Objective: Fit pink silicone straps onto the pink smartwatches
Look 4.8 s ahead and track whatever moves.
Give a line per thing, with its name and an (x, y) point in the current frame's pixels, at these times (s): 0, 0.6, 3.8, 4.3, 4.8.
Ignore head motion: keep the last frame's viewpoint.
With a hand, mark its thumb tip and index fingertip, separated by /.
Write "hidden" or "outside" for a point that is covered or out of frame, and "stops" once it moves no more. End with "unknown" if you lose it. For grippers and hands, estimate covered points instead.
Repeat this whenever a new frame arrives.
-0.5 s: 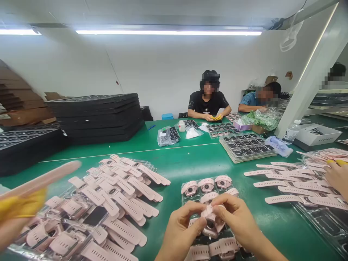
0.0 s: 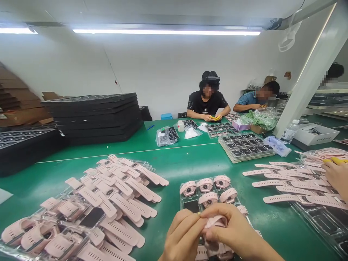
left hand: (199, 228)/(206, 222) (199, 238)/(204, 235) outside/(16, 247) unknown
right hand: (204, 238)/(199, 219) (209, 234)/(210, 234) (99, 201)/(111, 195) (100, 204)/(107, 196) (130, 172)/(132, 174)

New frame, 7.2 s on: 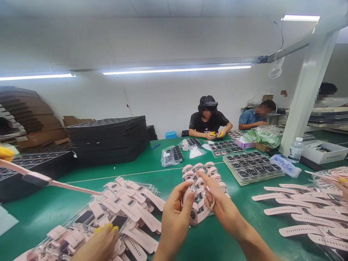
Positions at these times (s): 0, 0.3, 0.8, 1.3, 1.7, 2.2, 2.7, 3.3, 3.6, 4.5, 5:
pink smartwatch with strap: (196, 212) (194, 210) (196, 213) (199, 214) (195, 210) (192, 205) (193, 204) (195, 212) (197, 211) (216, 215) (202, 194)
left hand: (193, 193)/(191, 184) (189, 193)/(188, 185) (191, 194)/(190, 187) (197, 196)/(197, 192) (180, 189)/(182, 182) (188, 190)/(191, 185) (190, 190)/(193, 186) (186, 189)/(191, 187) (193, 191)/(198, 188) (216, 210)/(222, 218) (197, 201)/(200, 188)
right hand: (209, 187)/(198, 181) (199, 191)/(197, 190) (203, 190)/(204, 192) (202, 195)/(200, 193) (198, 192)/(192, 190) (194, 197)/(191, 194) (193, 199)/(189, 197) (195, 202)/(191, 185) (197, 197)/(193, 192) (215, 173)/(208, 182) (202, 184)/(199, 193)

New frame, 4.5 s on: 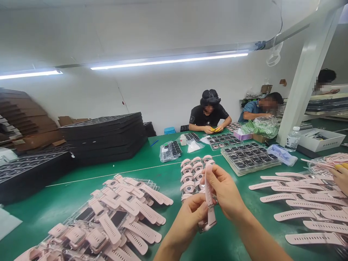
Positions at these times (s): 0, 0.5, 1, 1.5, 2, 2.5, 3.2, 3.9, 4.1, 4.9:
pink smartwatch with strap: (209, 207) (196, 187) (185, 190) (195, 190) (197, 190) (197, 186) (196, 190) (212, 238) (210, 244) (210, 243)
left hand: (210, 202)/(217, 208) (192, 193)/(195, 181) (188, 191)/(193, 185) (186, 190)/(193, 186) (194, 188)/(194, 179) (196, 190)/(197, 181) (191, 189)/(192, 181) (207, 238)/(209, 229) (207, 242)/(210, 233) (207, 242)/(211, 233)
right hand: (208, 166)/(203, 174) (196, 177)/(194, 186) (191, 190)/(184, 183) (189, 193)/(190, 186) (195, 181)/(193, 187) (197, 182)/(194, 188) (204, 179)/(196, 176) (220, 225)/(214, 229) (218, 234)/(211, 237) (213, 237)/(206, 242)

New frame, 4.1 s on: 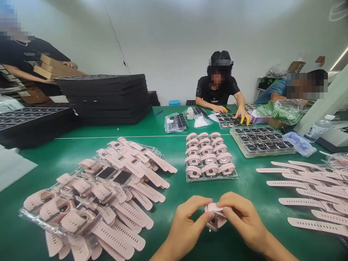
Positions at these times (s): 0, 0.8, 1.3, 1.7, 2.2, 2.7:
pink smartwatch with strap: (215, 216) (213, 214) (216, 213) (211, 213) (218, 218) (223, 226)
left hand: (212, 214)/(215, 206) (211, 213)/(215, 205) (213, 215)/(214, 206) (210, 214)/(213, 207) (207, 208)/(214, 209) (206, 215)/(218, 216)
right hand: (225, 209)/(217, 210) (218, 210)/(210, 213) (217, 208)/(210, 210) (215, 211)/(209, 214) (214, 206)/(211, 205) (213, 223)/(214, 216)

